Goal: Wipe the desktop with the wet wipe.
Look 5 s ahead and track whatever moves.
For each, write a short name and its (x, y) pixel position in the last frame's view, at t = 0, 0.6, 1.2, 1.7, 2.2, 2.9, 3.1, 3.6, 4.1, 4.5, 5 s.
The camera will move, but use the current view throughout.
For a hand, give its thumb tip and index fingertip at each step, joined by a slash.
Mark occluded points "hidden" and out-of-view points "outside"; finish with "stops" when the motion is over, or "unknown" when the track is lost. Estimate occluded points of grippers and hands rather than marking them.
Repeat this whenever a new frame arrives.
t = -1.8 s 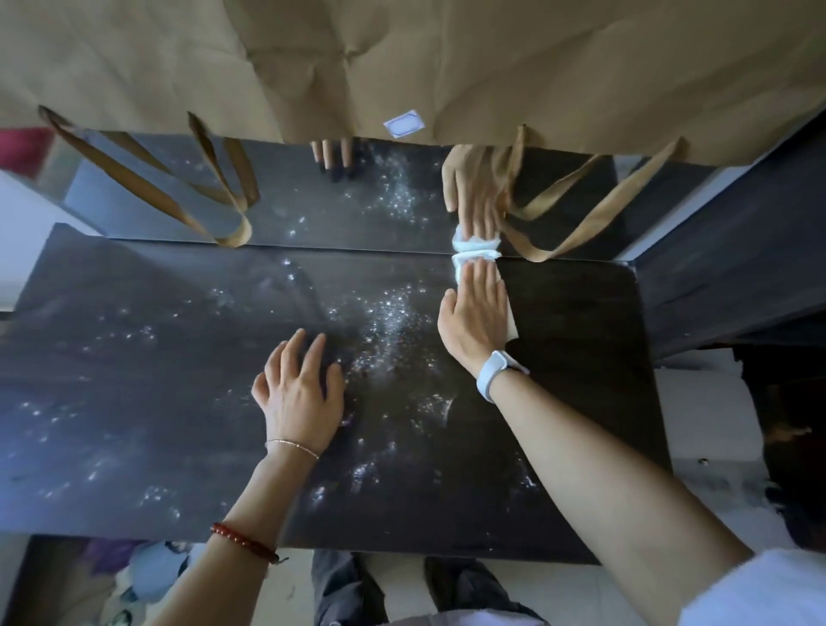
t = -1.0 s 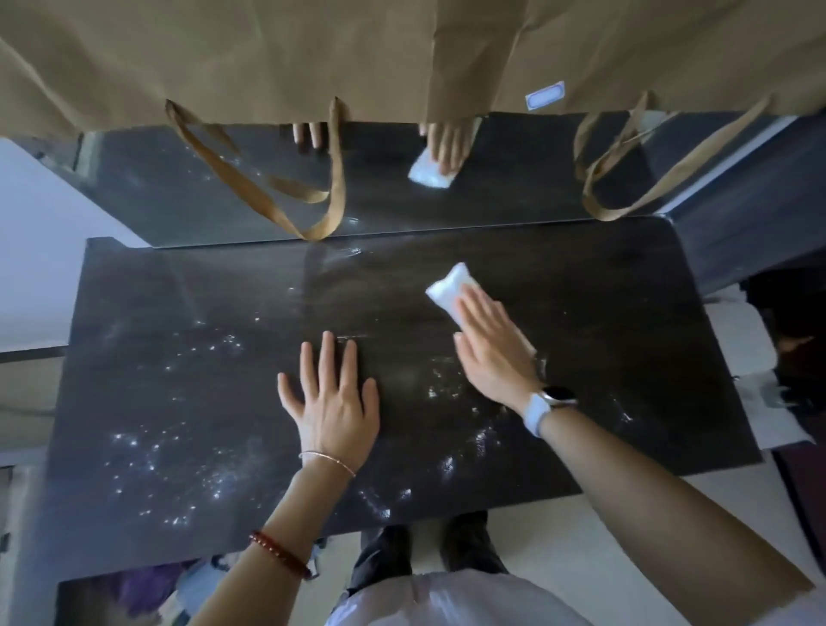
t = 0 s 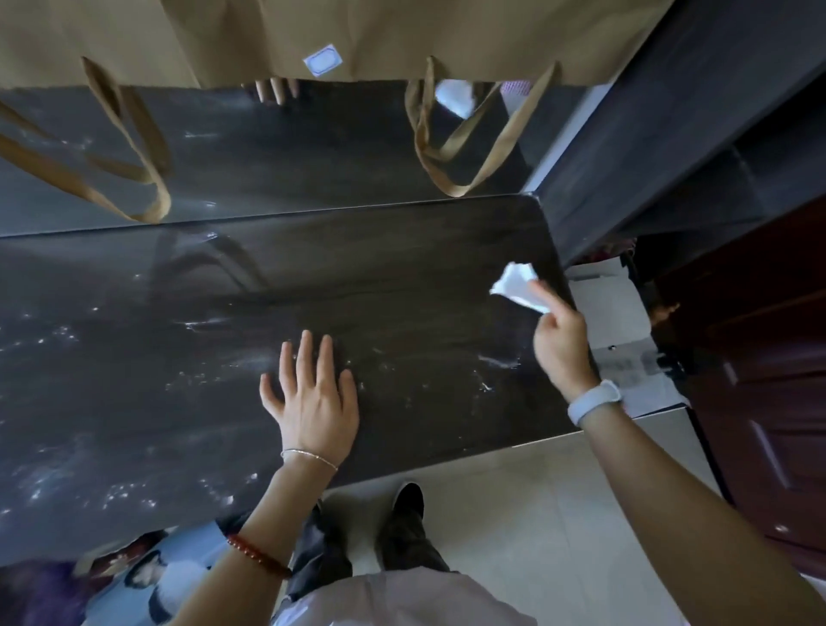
white wet wipe: (523, 289) (416, 390) (488, 352) (559, 360) (570, 334) (531, 345) (459, 372) (378, 378) (294, 408) (334, 329) (305, 368)
left hand: (346, 370)/(325, 336) (351, 397)/(328, 365) (377, 396)/(356, 363) (368, 396)/(349, 365) (401, 388)/(382, 358) (367, 398)/(342, 363) (321, 415)/(296, 377) (199, 434)/(179, 388) (138, 457)/(130, 415) (138, 456)/(127, 412) (137, 456)/(124, 411)
right hand: (548, 316)/(530, 282) (454, 404)/(420, 381) (507, 390)/(488, 354) (571, 367)/(554, 361) (526, 360)/(552, 331) (496, 379)/(513, 344) (439, 410)/(442, 370) (354, 410)/(373, 371) (304, 443)/(295, 399) (315, 352)/(328, 308) (324, 404)/(294, 358)

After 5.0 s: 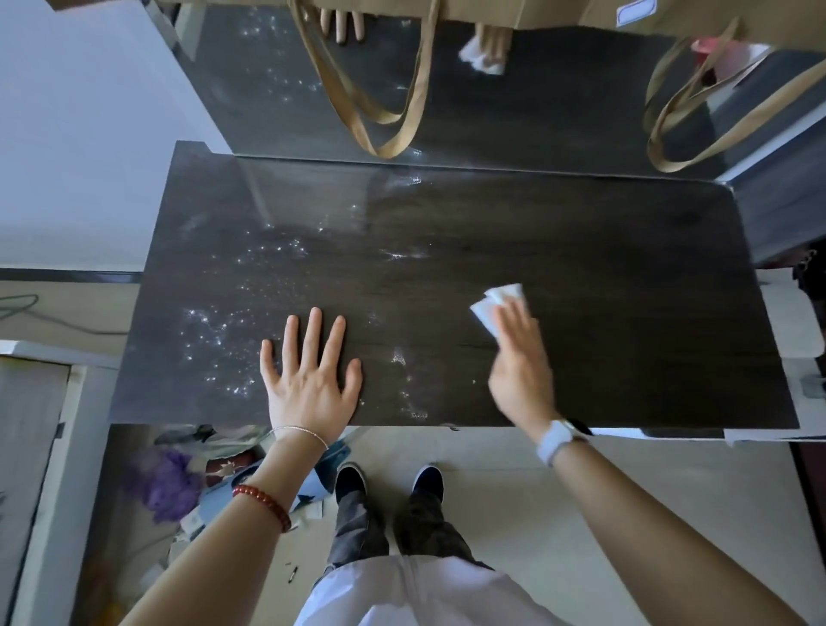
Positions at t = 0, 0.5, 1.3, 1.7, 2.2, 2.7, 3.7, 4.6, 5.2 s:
white wet wipe: (501, 312) (403, 331) (260, 314) (111, 388) (382, 360) (133, 336) (473, 283) (506, 197) (315, 180)
left hand: (353, 359)/(336, 322) (240, 364)/(235, 329) (137, 364)/(145, 323) (38, 373)/(48, 334) (142, 363)/(135, 322) (62, 381)/(49, 348) (225, 297)/(201, 256) (206, 287)/(177, 268) (205, 286)/(178, 268)
right hand: (513, 349)/(492, 301) (371, 359)/(394, 327) (230, 342)/(264, 311) (133, 414)/(102, 391) (387, 402)/(375, 354) (121, 370)/(111, 326) (445, 304)/(476, 286) (483, 202)/(513, 185) (302, 199)/(310, 167)

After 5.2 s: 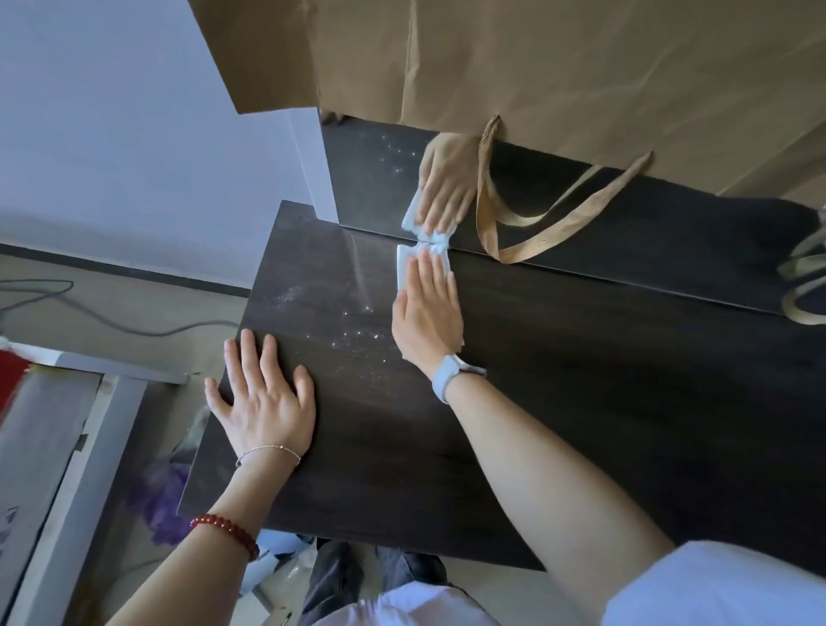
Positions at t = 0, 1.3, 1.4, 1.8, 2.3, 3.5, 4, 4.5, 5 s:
white wet wipe: (422, 267) (296, 244) (292, 245) (278, 341) (431, 342) (398, 384) (445, 374) (324, 263) (244, 298)
left hand: (297, 370)/(266, 340) (227, 379)/(229, 343) (230, 380)/(228, 340) (225, 395)/(217, 352) (250, 394)/(221, 353) (236, 403)/(220, 356) (235, 404)/(222, 360) (231, 402)/(228, 361) (175, 395)/(224, 385)
right hand: (407, 287)/(417, 251) (280, 256)/(301, 222) (273, 256)/(290, 220) (271, 365)/(280, 330) (418, 369)/(434, 331) (420, 394)/(405, 356) (414, 402)/(445, 369) (308, 295)/(320, 253) (247, 339)/(241, 294)

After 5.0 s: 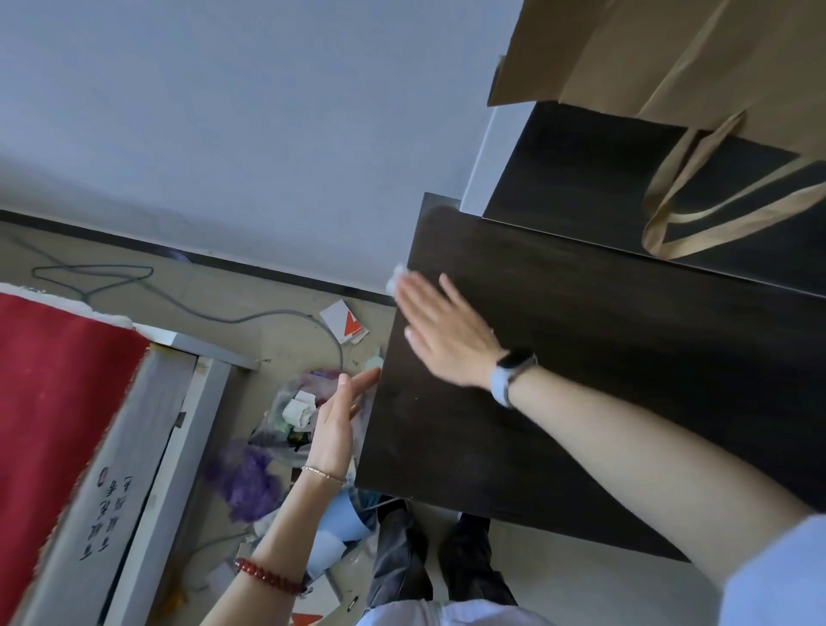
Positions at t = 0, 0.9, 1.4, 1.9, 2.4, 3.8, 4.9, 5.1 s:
white wet wipe: (403, 284) (417, 338) (373, 506) (450, 412) (422, 301) (437, 441) (447, 201) (447, 196)
left hand: (345, 374)/(379, 367) (378, 415)/(374, 375) (356, 412)/(356, 392) (444, 393)/(445, 374) (418, 351)/(423, 348) (411, 505)/(452, 480) (450, 239)/(458, 202) (455, 230)/(459, 196)
right hand: (407, 324)/(396, 280) (416, 383)/(408, 339) (419, 511)/(382, 515) (470, 384)/(465, 327) (479, 339)/(483, 304) (479, 342)/(482, 306) (479, 323)/(479, 307) (479, 322)/(482, 305)

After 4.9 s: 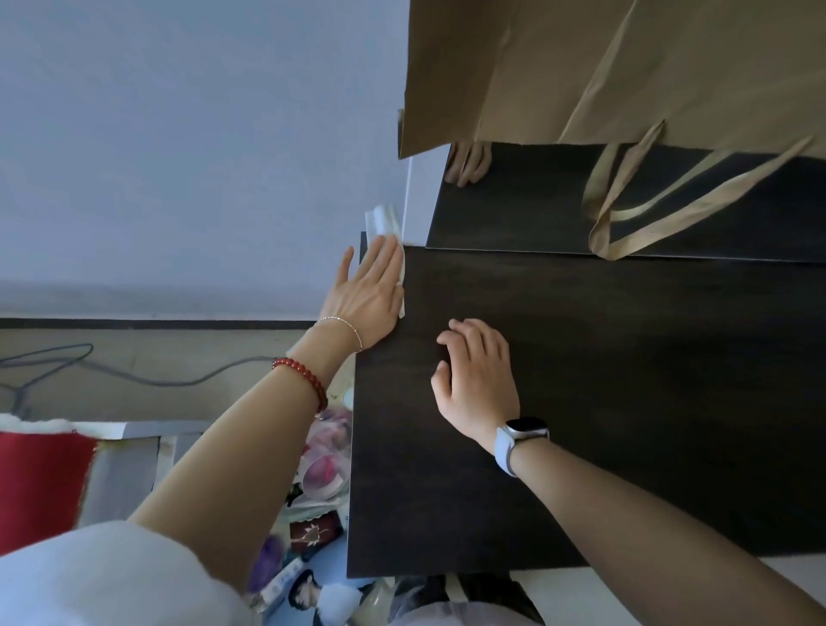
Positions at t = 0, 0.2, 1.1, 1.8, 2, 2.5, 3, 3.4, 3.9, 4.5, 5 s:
white wet wipe: (386, 239) (385, 233) (391, 311) (449, 341) (602, 334) (447, 274) (629, 364) outside outside (475, 516) outside
left hand: (398, 278)/(398, 237) (400, 267)/(398, 229) (397, 355)/(404, 326) (365, 413)/(348, 371) (367, 412)/(347, 370) (342, 403)/(339, 376) (508, 465)/(485, 422) (693, 531)/(682, 473) (748, 552)/(701, 502) (425, 608)/(393, 551) outside/(709, 622)
right hand: (445, 363)/(443, 343) (445, 361)/(444, 341) (474, 340)/(466, 313) (407, 385)/(428, 341) (548, 352)/(580, 331) (401, 301)/(428, 264) (604, 391)/(619, 348) outside outside (483, 562)/(456, 507) outside

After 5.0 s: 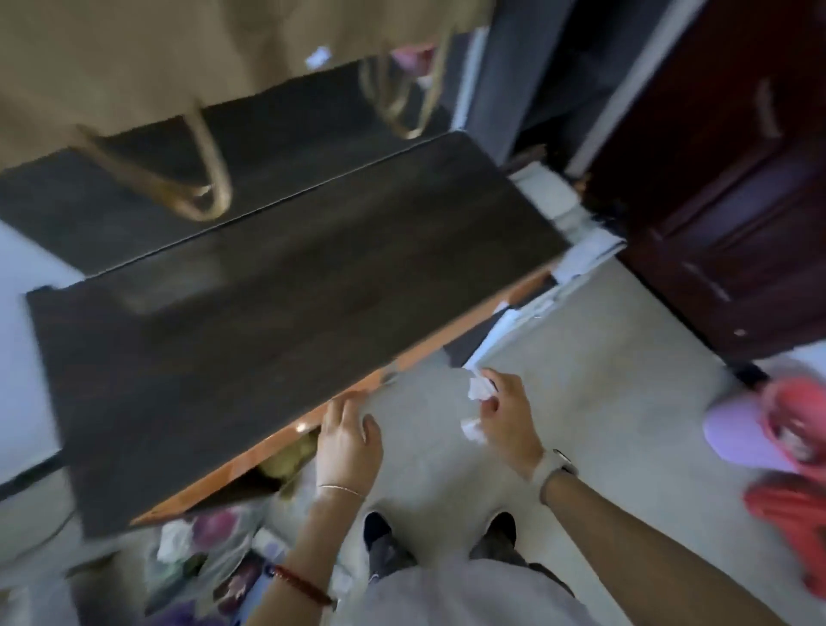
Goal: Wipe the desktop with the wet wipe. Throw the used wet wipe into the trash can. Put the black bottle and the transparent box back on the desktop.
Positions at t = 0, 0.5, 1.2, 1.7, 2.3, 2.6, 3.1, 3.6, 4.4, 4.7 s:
white wet wipe: (479, 405) outside outside outside hidden hidden hidden hidden hidden hidden
black bottle: (614, 213) (614, 213) (614, 213) (614, 213) (614, 213) (614, 213) (614, 213) (607, 214) (597, 190) (508, 222)
small transparent box with dark round insert: (593, 219) (593, 219) (593, 219) (593, 219) (593, 219) (593, 219) (593, 219) (591, 223) (565, 204) (463, 265)
left hand: (366, 415)/(362, 402) outside outside outside outside/(812, 269) (704, 255)/(682, 246) (616, 228)/(595, 220) (592, 224)/(578, 211) (576, 201)/(554, 200) (476, 268)/(450, 260)
right hand: (491, 398)/(482, 369) outside outside outside outside (754, 251)/(734, 246) (639, 211)/(624, 188) (617, 217)/(596, 203) (603, 202)/(582, 179) (515, 240)/(489, 205)

